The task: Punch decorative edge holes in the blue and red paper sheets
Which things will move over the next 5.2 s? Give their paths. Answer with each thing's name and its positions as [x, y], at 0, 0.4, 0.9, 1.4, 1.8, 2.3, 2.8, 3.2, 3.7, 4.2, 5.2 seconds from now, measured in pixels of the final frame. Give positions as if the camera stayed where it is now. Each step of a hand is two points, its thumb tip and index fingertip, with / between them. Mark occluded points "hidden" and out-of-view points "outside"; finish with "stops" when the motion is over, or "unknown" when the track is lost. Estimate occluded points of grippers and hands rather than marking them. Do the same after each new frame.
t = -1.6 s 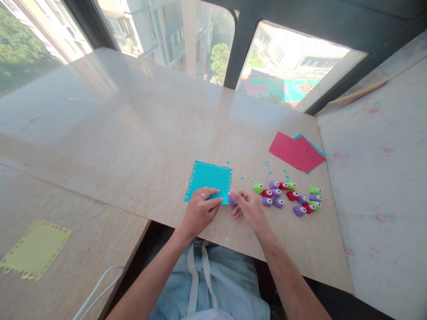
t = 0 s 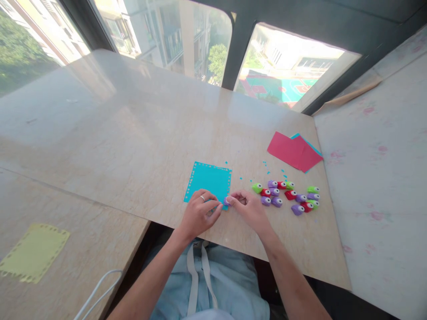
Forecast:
purple craft punch: [228, 201] [228, 200] [228, 200] [228, 200] [243, 205] [290, 216] [290, 208] [290, 208] [290, 208] [290, 208] [286, 208]
bunch of purple and green craft punches: [266, 195] [266, 195] [266, 195] [266, 195] [266, 195] [266, 195] [266, 195] [266, 195] [266, 195] [266, 195] [275, 191]
left hand: [221, 205]/[221, 208] [221, 203]/[220, 206] [221, 203]/[220, 206] [221, 202]/[220, 205] [220, 201]/[219, 204] [220, 201]/[219, 204] [220, 201]/[219, 204] [224, 211]/[226, 213] [238, 223]/[234, 231] [236, 227]/[237, 232] [288, 216]/[290, 179]
right hand: [228, 197]/[229, 199] [227, 199]/[230, 201] [226, 197]/[230, 200] [227, 206]/[225, 200] [242, 209]/[241, 205] [286, 217]/[290, 216] [295, 220]/[293, 217] [280, 224]/[277, 221] [276, 213]/[272, 211] [282, 215]/[278, 213] [296, 190]/[301, 183]

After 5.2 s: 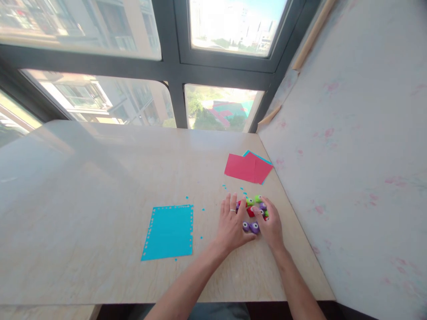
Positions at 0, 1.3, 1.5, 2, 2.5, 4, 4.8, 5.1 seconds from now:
purple craft punch: [254, 228] [248, 220] [248, 222] [246, 227] stops
bunch of purple and green craft punches: [240, 213] [240, 223] [241, 225] [240, 230] [239, 231] [234, 234] [232, 233] [230, 233]
bunch of purple, red and green craft punches: [264, 212] [260, 217] [259, 218] [256, 220] [258, 225] [259, 230] [259, 227] [262, 227]
left hand: [257, 237]/[246, 198] [249, 229]/[246, 207] [248, 228]/[245, 211] [247, 232]/[242, 217] [247, 232]/[240, 217] [238, 236]/[232, 226] [232, 235]/[229, 229] [230, 235]/[226, 231]
right hand: [255, 207]/[259, 198] [251, 213]/[253, 203] [251, 214]/[252, 204] [248, 215]/[252, 208] [251, 216]/[253, 213] [251, 225]/[251, 220] [251, 221]/[252, 217] [251, 224]/[259, 221]

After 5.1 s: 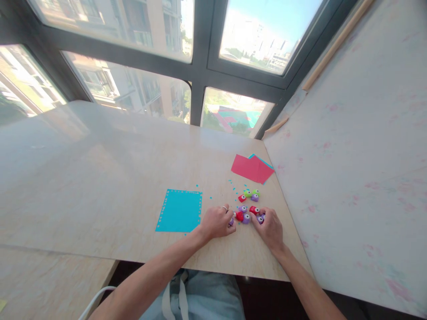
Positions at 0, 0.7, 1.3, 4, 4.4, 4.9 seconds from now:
bunch of purple and green craft punches: [232, 220] [229, 222] [233, 227] [113, 171] [117, 170] [123, 179]
bunch of purple, red and green craft punches: [261, 218] [261, 232] [264, 229] hidden hidden hidden
left hand: [233, 221]/[229, 218] [233, 222]/[228, 216] [236, 232]/[231, 223] [118, 173]/[117, 169] [121, 172]/[122, 169] [119, 180]/[122, 179]
right hand: [252, 214]/[259, 212] [254, 230]/[257, 229] [256, 226]/[260, 226] unknown

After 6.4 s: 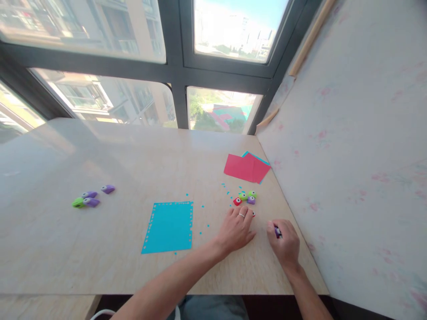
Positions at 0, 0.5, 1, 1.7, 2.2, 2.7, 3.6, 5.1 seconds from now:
bunch of red and purple craft punches: [250, 214] hidden hidden [224, 203] [157, 196] [83, 225] [92, 225] [84, 227]
bunch of purple, red and green craft punches: [278, 232] [278, 232] [279, 232] [281, 232] [273, 234] [248, 229] [119, 204] [119, 202]
left hand: [256, 233]/[253, 213] [256, 220]/[253, 217] [255, 225]/[252, 221] [228, 203]/[224, 204] [159, 195]/[158, 197] [84, 223]/[81, 225] [87, 223]/[87, 224] [87, 224]/[86, 223]
right hand: [271, 223]/[270, 228] [270, 223]/[270, 228] [271, 224]/[271, 228] [271, 225]/[272, 227] [262, 231]/[265, 230] [233, 225]/[237, 223] [104, 207]/[113, 207] [237, 194]/[243, 195]

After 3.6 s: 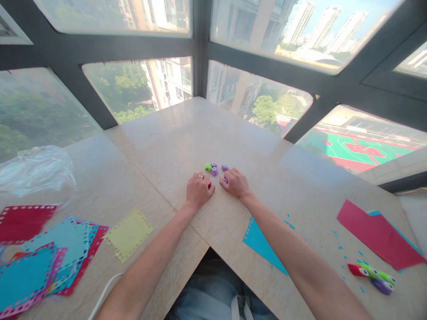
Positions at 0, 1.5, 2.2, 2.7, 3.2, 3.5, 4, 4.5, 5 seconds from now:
bunch of red and purple craft punches: [209, 185] [209, 185] [208, 186] [209, 188] [210, 190] [211, 190] [216, 190] [213, 189] [207, 190]
bunch of green, red and purple craft punches: [374, 276] [370, 268] [359, 264] [356, 261] [268, 183] [240, 165] [237, 161] [239, 163] [239, 163]
left hand: [211, 183]/[209, 183] [215, 185]/[211, 183] [213, 186]/[210, 183] [213, 187]/[211, 186] [212, 188]/[212, 186] [213, 187]/[214, 187] [217, 187]/[218, 186] [216, 186]/[214, 180] [212, 198]/[201, 187]
right hand: [221, 178]/[224, 181] [357, 256]/[363, 261] [349, 255]/[355, 260] [346, 251]/[349, 256] [263, 180]/[265, 186] [236, 163]/[239, 167] [231, 163]/[232, 156] [246, 167]/[248, 162] [256, 172]/[253, 173]

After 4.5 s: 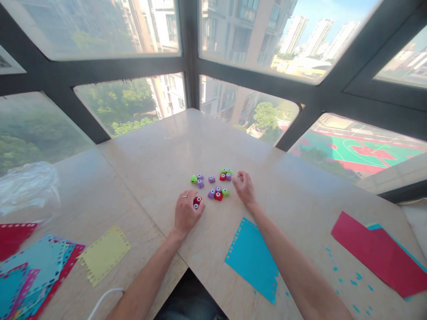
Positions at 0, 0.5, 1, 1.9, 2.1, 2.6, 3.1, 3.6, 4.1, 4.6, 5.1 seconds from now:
purple craft punch: hidden [194, 211] [197, 210] [197, 210] [197, 210] [197, 210] [198, 209] [198, 208] [193, 209] [166, 181] [172, 162]
left hand: [200, 200]/[200, 194] [195, 212]/[185, 202] [190, 211]/[188, 205] [185, 211]/[182, 207] [187, 210]/[182, 202] [195, 218]/[194, 204] [197, 215]/[200, 206] [200, 213]/[200, 208] [197, 207]/[194, 201] [167, 176]/[164, 175] [164, 177]/[157, 171]
right hand: [233, 178]/[237, 173] [243, 184]/[241, 185] [253, 194]/[251, 194] [267, 206]/[263, 207] stops

